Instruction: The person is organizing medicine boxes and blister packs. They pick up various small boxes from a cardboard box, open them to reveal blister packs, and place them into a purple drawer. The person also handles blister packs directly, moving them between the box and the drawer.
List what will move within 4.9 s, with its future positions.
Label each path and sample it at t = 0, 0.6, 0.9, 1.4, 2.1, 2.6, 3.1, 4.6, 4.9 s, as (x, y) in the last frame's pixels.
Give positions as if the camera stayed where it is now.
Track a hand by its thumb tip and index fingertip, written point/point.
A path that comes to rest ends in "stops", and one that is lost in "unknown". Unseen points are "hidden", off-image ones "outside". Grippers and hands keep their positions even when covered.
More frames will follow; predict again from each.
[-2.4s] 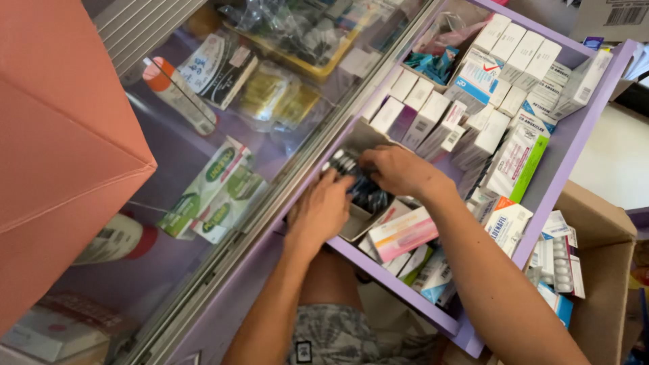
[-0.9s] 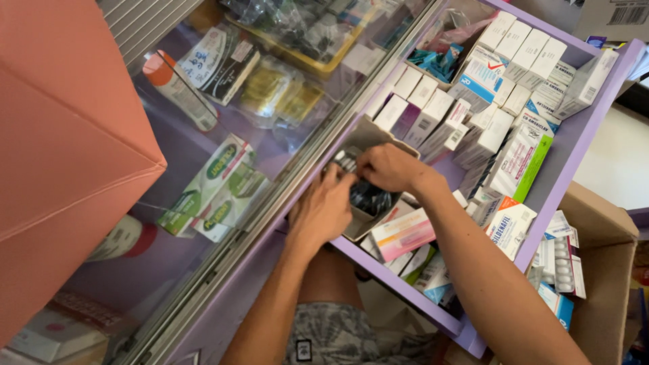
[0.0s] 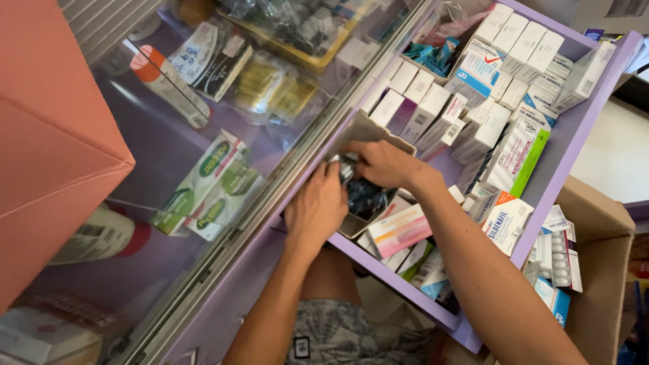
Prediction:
small open carton of dark blister packs: (361, 189) (358, 186) (358, 187) (362, 187) (360, 190) (359, 191) (360, 190) (361, 203) (359, 200)
left hand: (340, 189)/(334, 168) (336, 201)/(342, 171) (338, 203)/(341, 160) (362, 187)/(343, 164) (372, 203)/(344, 162) (371, 204)/(349, 167) (367, 204)/(348, 166) (370, 218)/(352, 191) (367, 216)/(350, 186)
right hand: (361, 167)/(339, 152) (367, 162)/(343, 152) (367, 164)/(358, 152) (352, 155)/(361, 157) (362, 176)/(355, 167) (363, 176)/(356, 171) (364, 173)/(354, 168) (364, 194)/(365, 196) (368, 186)/(363, 188)

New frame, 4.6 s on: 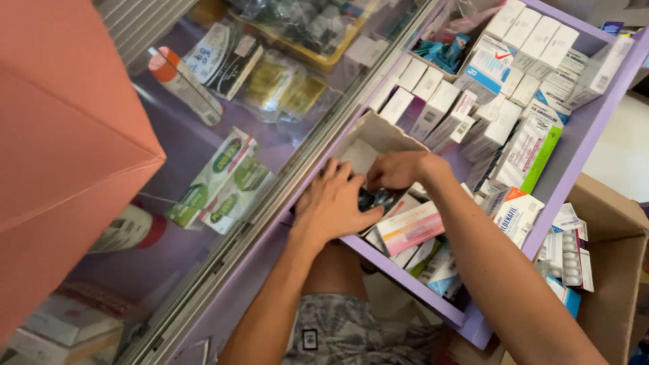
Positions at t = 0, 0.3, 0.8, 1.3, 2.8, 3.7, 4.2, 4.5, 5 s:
small open carton of dark blister packs: (369, 199) (368, 195) (358, 199) (358, 206) (376, 172) (427, 152) outside outside outside
left hand: (379, 213)/(361, 186) (376, 211)/(359, 182) (345, 152)/(343, 141) (350, 152)/(352, 147) (392, 197)/(387, 164) (477, 218)/(481, 174) outside outside outside
right hand: (373, 189)/(373, 192) (377, 181)/(372, 183) (361, 170)/(370, 177) (370, 187)/(360, 186) (394, 161)/(387, 160) (485, 146)/(465, 126) outside outside outside/(646, 362)

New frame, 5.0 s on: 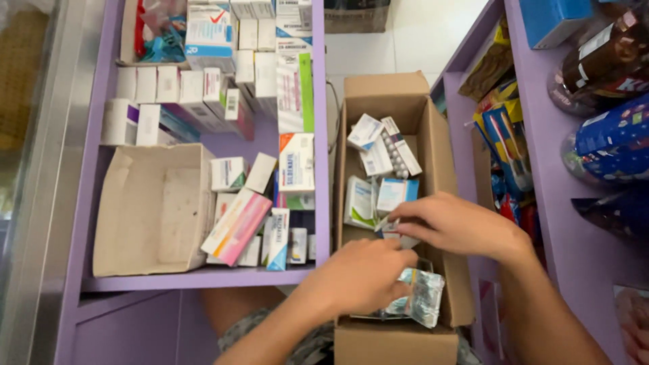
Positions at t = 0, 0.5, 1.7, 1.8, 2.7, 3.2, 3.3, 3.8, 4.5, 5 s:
small open carton of dark blister packs: (401, 296) (384, 279) stops
white and green medicine box with red check mark: (376, 157) (376, 157) (376, 157) (376, 157) (369, 130) (367, 126) (374, 126) (394, 113) (393, 87) (388, 89)
loose silver blister pack: (424, 296) (380, 244) hidden hidden (354, 227) stops
left hand: (407, 293)/(404, 271) (361, 245)/(366, 225) (370, 257)/(365, 258) (372, 251)/(367, 252) (372, 155)/(361, 128) (361, 141)/(345, 121) (357, 133)/(342, 106) (354, 132)/(341, 119) (390, 117)/(357, 78) (381, 121)/(357, 83)
right hand: (400, 229)/(393, 220) (401, 237)/(390, 221) (390, 246)/(384, 239) (390, 229)/(383, 221) (380, 159)/(383, 147) (376, 149)/(388, 136) (376, 143)/(397, 127) (384, 111)/(414, 89) (408, 100)/(434, 77) (385, 110)/(411, 75)

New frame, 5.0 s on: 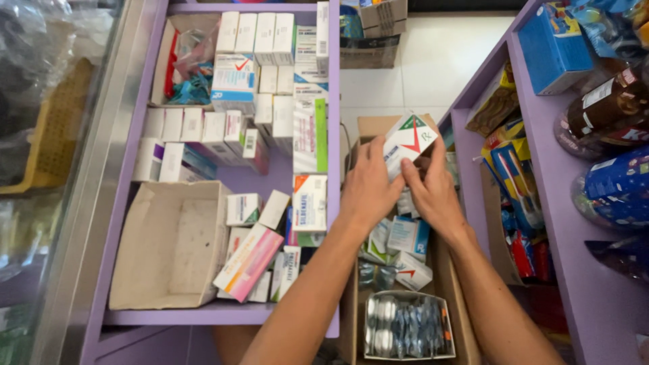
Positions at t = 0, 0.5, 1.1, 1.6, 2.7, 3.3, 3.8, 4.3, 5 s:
white and green medicine box with red check mark: (409, 144) (415, 146) (401, 152) (404, 139) (403, 137) (399, 136) (398, 135) (409, 149) (400, 149)
left hand: (402, 172)/(379, 137) (412, 172)/(391, 138) (406, 160)/(366, 122) (407, 164)/(375, 103) (399, 152)/(361, 109) (398, 158)/(369, 118) (396, 158)/(366, 116) (410, 175)/(388, 140) (400, 160)/(388, 129)
right hand: (406, 162)/(430, 129) (417, 157)/(439, 129) (416, 160)/(415, 139) (417, 160)/(413, 159) (419, 162)/(418, 149) (397, 181)/(415, 145) (399, 175)/(419, 141) (404, 184)/(422, 143) (408, 167)/(412, 143)

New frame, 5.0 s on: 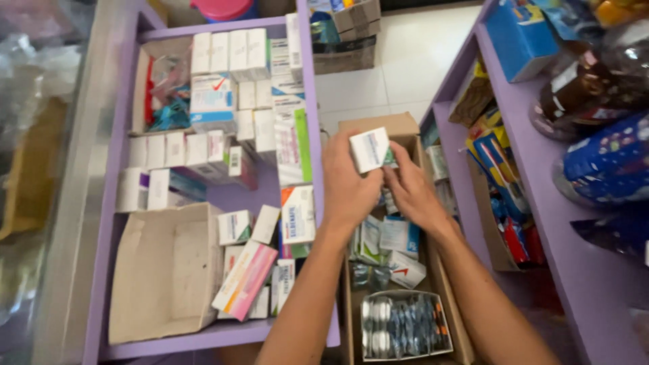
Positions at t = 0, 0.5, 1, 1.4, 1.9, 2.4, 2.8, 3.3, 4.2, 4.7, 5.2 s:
white and green medicine box with red check mark: (372, 151) (371, 146) (379, 151) (373, 156) (384, 155) (389, 153) (396, 152) (396, 152) (381, 158) stops
left hand: (373, 162)/(357, 133) (389, 158)/(362, 126) (376, 169)/(370, 137) (365, 176)/(376, 143) (370, 176)/(373, 137) (378, 173)/(371, 129) (388, 173)/(382, 147) (386, 173)/(381, 147) (364, 178)/(378, 139) stops
right hand: (384, 167)/(386, 143) (392, 158)/(390, 144) (386, 160)/(394, 131) (382, 164)/(395, 139) (409, 150)/(403, 141) (429, 147)/(426, 136) (428, 150)/(446, 136) (423, 164)/(415, 160) (387, 165)/(388, 149) (382, 171)/(386, 159) (383, 171)/(386, 157)

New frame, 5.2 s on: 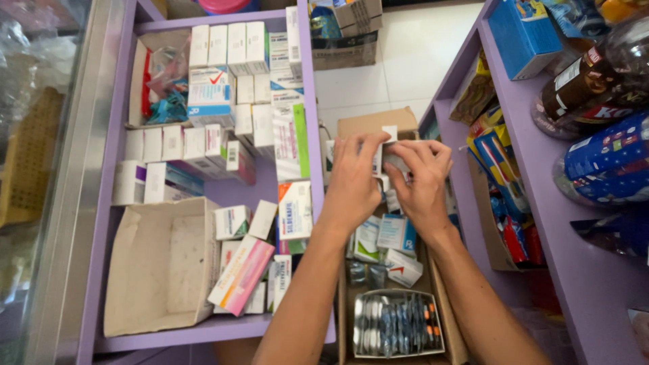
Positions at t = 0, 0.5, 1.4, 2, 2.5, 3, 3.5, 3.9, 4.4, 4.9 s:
white and green medicine box with red check mark: (384, 154) (383, 155) (385, 158) (393, 160) (390, 146) (386, 139) (387, 138) (374, 125) (339, 136) (234, 166)
left hand: (367, 173)/(383, 136) (365, 175)/(380, 136) (369, 175)/(384, 140) (379, 178)/(387, 137) (375, 168)/(384, 151) (372, 163)/(389, 121) (370, 160)/(377, 116) (383, 151)/(338, 107) (277, 148)/(297, 126) (177, 181)/(194, 154)
right hand: (388, 167)/(391, 152) (387, 168)/(390, 159) (385, 173)/(386, 161) (418, 157)/(417, 154) (412, 177)/(409, 176) (411, 172)/(409, 176) (394, 170)/(394, 143) (403, 155)/(425, 122) (377, 123)/(382, 105) (260, 158)/(272, 125)

